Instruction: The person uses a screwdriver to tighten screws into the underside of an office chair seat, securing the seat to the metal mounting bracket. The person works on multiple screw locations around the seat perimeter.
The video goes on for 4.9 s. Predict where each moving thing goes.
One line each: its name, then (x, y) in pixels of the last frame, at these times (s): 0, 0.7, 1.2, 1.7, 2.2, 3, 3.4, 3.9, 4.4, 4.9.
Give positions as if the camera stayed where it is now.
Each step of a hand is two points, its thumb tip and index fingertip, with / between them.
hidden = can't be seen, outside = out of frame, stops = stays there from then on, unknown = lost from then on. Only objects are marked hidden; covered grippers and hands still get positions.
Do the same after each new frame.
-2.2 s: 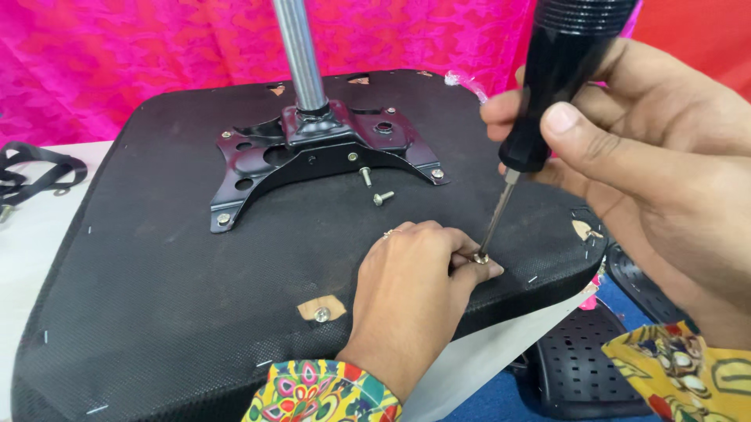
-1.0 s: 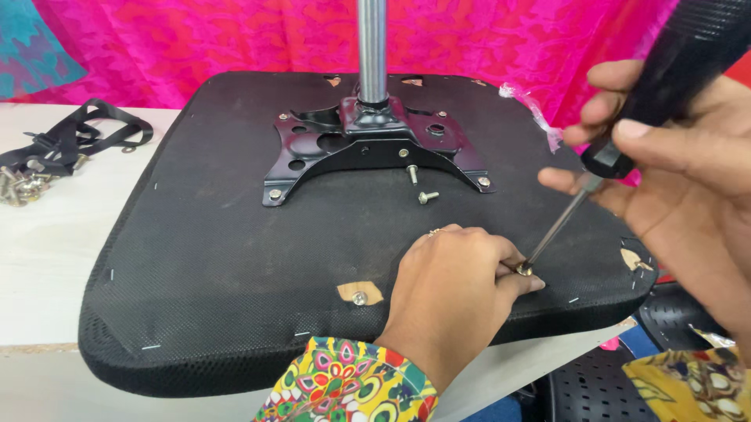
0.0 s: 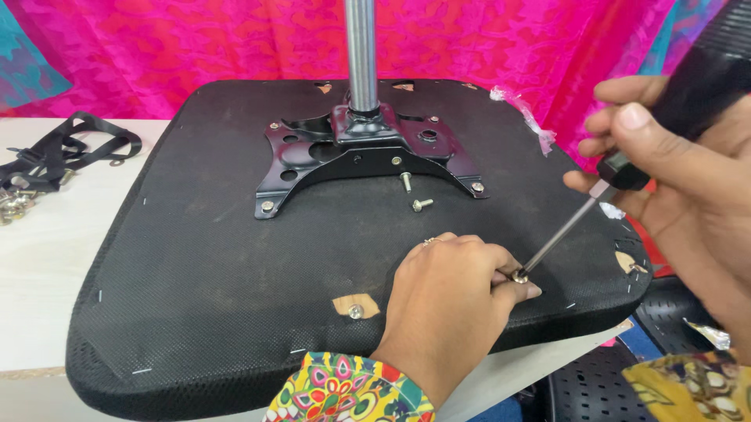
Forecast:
black-handled screwdriver: (648, 147) (626, 134) (602, 136) (613, 141) (631, 141) (604, 138) (629, 152) (637, 161) stops
right hand: (628, 116)/(607, 94) (619, 121)/(598, 89) (594, 130)/(586, 86) (572, 144)/(582, 100) (603, 133)/(637, 60) (616, 98)/(574, 95) (606, 138)/(636, 75) (621, 140)/(662, 73) (640, 135)/(643, 80) (662, 138)/(646, 80)

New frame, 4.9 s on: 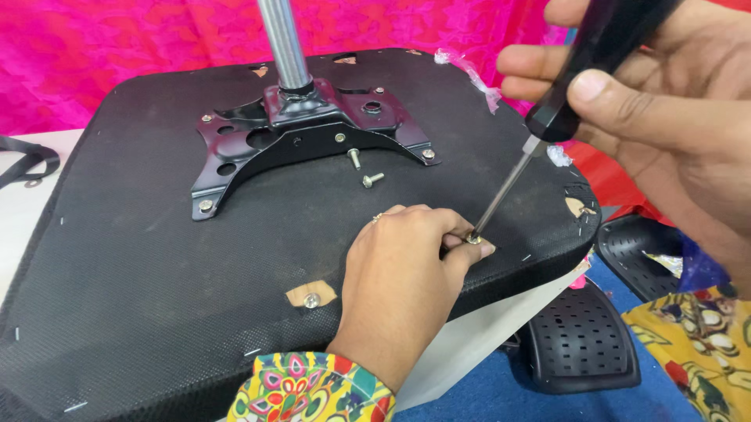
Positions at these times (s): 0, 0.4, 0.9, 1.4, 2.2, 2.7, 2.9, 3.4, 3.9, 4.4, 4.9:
black-handled screwdriver: (563, 105) (548, 99) (538, 95) (547, 95) (531, 95) (565, 93) (564, 96) (556, 98) (577, 93) (572, 90) (573, 98)
right hand: (583, 75)/(563, 16) (514, 81)/(521, 44) (515, 91)/(552, 4) (522, 98)/(561, 6) (508, 99)/(516, 40) (534, 82)/(582, 7) (566, 66)/(561, 18) (530, 76)/(544, 37) (517, 91)/(571, 0) (541, 91)/outside (548, 111)/(558, 34)

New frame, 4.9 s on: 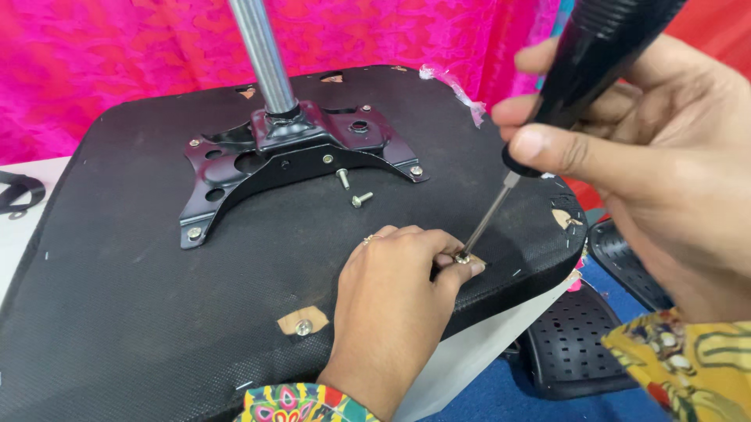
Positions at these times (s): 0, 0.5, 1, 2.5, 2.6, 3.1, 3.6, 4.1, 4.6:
black-handled screwdriver: (549, 123) (537, 122) (524, 122) (521, 120) (535, 122) (556, 123) (555, 127) (558, 124) (546, 121)
right hand: (525, 137)/(531, 62) (534, 113)/(530, 26) (531, 90)/(510, 32) (504, 102)/(512, 49) (530, 97)/(519, 46) (528, 106)/(571, 29) (529, 117)/(571, 35) (539, 103)/(574, 24) (541, 115)/(552, 15)

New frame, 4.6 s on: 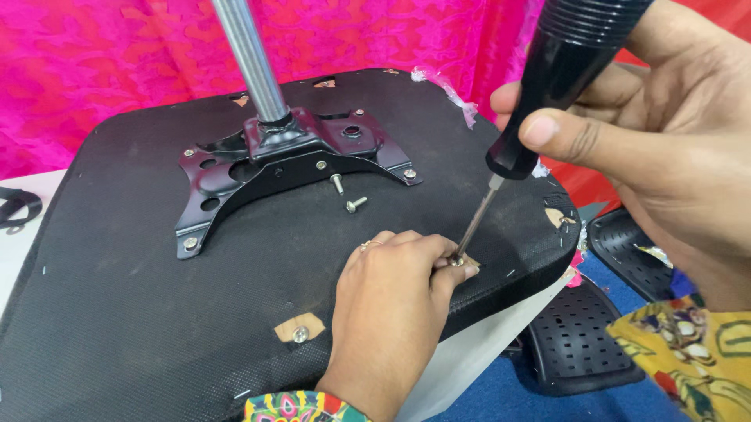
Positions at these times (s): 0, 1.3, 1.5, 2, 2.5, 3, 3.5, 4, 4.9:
black-handled screwdriver: (534, 123) (534, 123) (530, 122) (506, 125) (527, 122) (530, 125) (525, 126) (507, 125) (517, 128)
right hand: (528, 118)/(536, 18) (498, 139)/(515, 58) (490, 98)/(498, 55) (473, 142)/(493, 52) (517, 118)/(528, 28) (539, 97)/(523, 15) (503, 124)/(522, 27) (475, 126)/(484, 75) (519, 113)/(523, 21)

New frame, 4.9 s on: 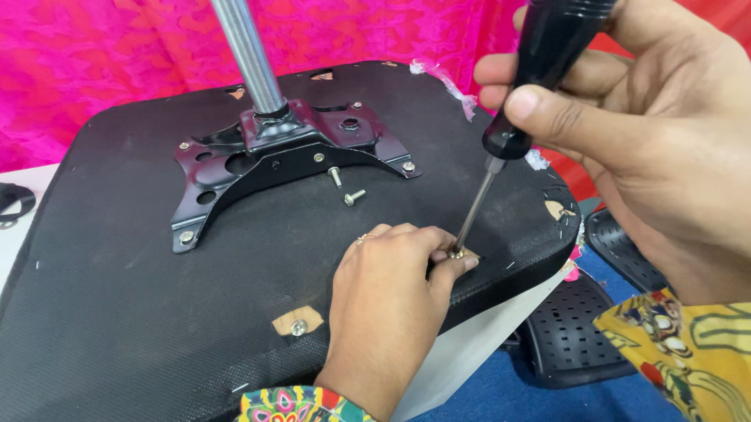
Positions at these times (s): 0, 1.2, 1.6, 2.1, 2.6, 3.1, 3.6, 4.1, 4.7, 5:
black-handled screwdriver: (519, 117) (511, 115) (515, 114) (544, 115) (525, 119) (502, 122) (493, 114) (481, 116) (492, 123) (492, 120)
right hand: (521, 102)/(525, 7) (522, 122)/(507, 34) (496, 110)/(500, 16) (509, 108)/(533, 59) (499, 98)/(527, 9) (483, 117)/(517, 17) (506, 99)/(482, 54) (468, 107)/(455, 71) (476, 91)/(464, 77) (479, 125)/(468, 83)

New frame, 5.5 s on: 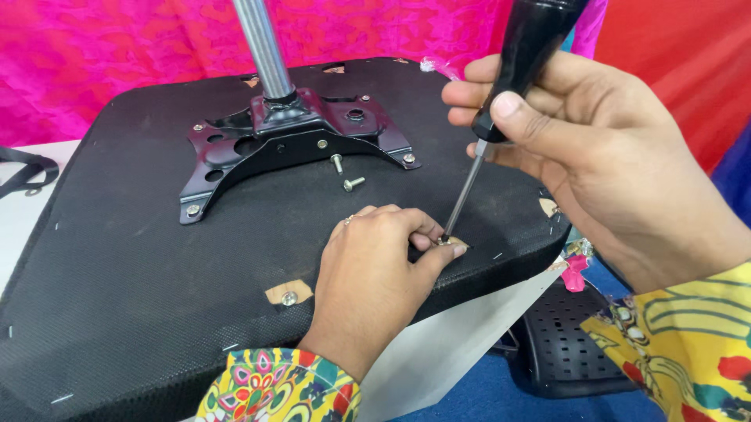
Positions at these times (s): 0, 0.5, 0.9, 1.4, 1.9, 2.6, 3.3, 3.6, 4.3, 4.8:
black-handled screwdriver: (499, 111) (520, 124) (515, 126) (508, 129) (499, 120) (498, 117) (481, 117) (480, 119) (501, 116) (516, 111)
right hand: (500, 103)/(475, 77) (505, 108)/(486, 74) (484, 119)/(516, 45) (509, 124)/(515, 39) (501, 106)/(487, 59) (504, 101)/(477, 66) (483, 113)/(480, 37) (452, 125)/(464, 55) (490, 103)/(491, 60) (494, 71)/(497, 51)

